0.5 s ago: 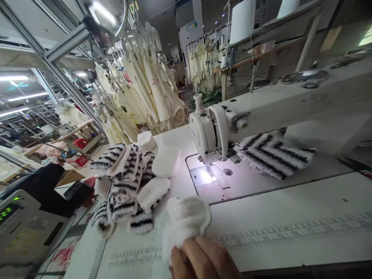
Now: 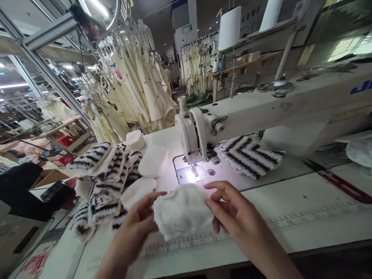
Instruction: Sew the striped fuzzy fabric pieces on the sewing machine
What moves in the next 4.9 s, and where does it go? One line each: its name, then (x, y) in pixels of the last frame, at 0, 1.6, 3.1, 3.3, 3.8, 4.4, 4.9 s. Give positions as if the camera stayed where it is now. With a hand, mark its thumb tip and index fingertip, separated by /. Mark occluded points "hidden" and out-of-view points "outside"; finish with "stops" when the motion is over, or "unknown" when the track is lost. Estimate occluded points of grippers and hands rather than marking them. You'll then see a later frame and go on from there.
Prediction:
white-backed striped fuzzy piece: (184, 212) (194, 187) (185, 174) (184, 172) (182, 172) stops
left hand: (165, 210)/(166, 195) (195, 195)/(204, 184) (186, 175)/(191, 180) (186, 183)/(195, 183) (189, 188)/(200, 180) (190, 185)/(199, 177) (186, 187)/(197, 175)
right hand: (206, 197)/(204, 191) (218, 210)/(201, 198) (215, 198)/(197, 180) (212, 197)/(196, 179) (213, 188)/(199, 178) (219, 190)/(201, 176) (216, 197)/(198, 182)

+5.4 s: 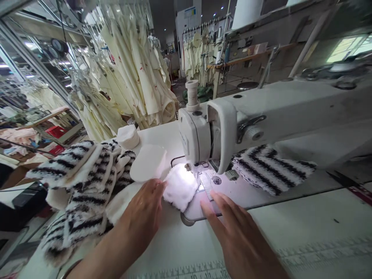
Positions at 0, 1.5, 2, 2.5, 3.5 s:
white-backed striped fuzzy piece: (180, 188) hidden outside outside outside

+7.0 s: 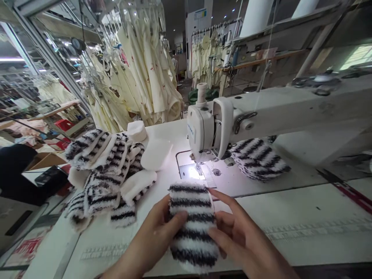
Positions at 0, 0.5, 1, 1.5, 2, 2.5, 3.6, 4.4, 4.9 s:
striped fuzzy fabric piece: (193, 225) (198, 207) (197, 194) (205, 197) (200, 188) (195, 188) (198, 184) (191, 168) (191, 173)
left hand: (193, 208)/(193, 207) (186, 181)/(181, 183) (186, 178)/(180, 182) (194, 182)/(203, 176) (192, 187)/(203, 175) (184, 190)/(187, 192) (199, 202)/(207, 205) (189, 177)/(199, 174) (188, 175)/(197, 174)
right hand: (213, 212)/(209, 191) (213, 207)/(203, 193) (215, 204)/(200, 186) (224, 205)/(205, 191) (223, 192)/(201, 178) (220, 186)/(204, 188) unknown

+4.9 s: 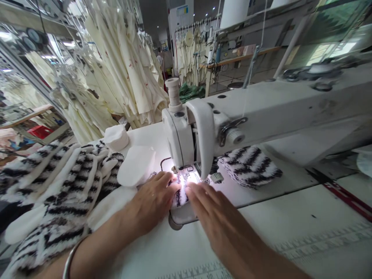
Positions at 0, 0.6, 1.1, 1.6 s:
striped fuzzy fabric piece: (174, 190) (177, 195) (179, 197) (178, 193)
left hand: (172, 191)/(183, 190) (172, 199)/(178, 202) (179, 213)/(185, 201) (179, 219)/(192, 211)
right hand: (208, 210)/(186, 191) (207, 220)/(184, 201) (218, 204)/(187, 193) (233, 229)/(196, 204)

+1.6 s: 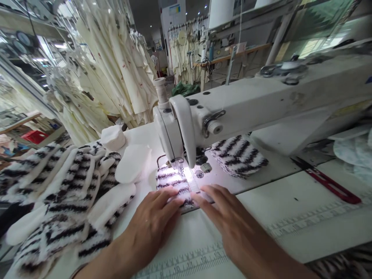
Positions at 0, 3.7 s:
striped fuzzy fabric piece: (173, 186) outside
left hand: (175, 209)/(186, 202) outside/(167, 258)
right hand: (224, 215)/(190, 195) (142, 231)/(157, 245)

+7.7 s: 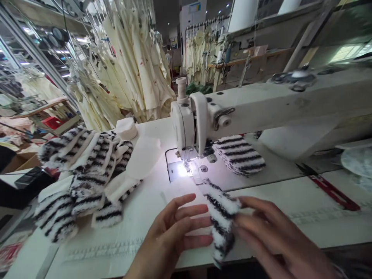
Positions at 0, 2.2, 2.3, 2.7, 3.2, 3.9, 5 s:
striped fuzzy fabric piece: (221, 219) hidden (190, 201) (184, 189) (184, 184) (183, 186) (179, 165)
left hand: (195, 215)/(196, 197) (174, 181)/(173, 173) (177, 190)/(182, 179) (176, 187)/(188, 175) (174, 179)/(187, 170) (174, 192)/(175, 197) (177, 178)/(184, 178)

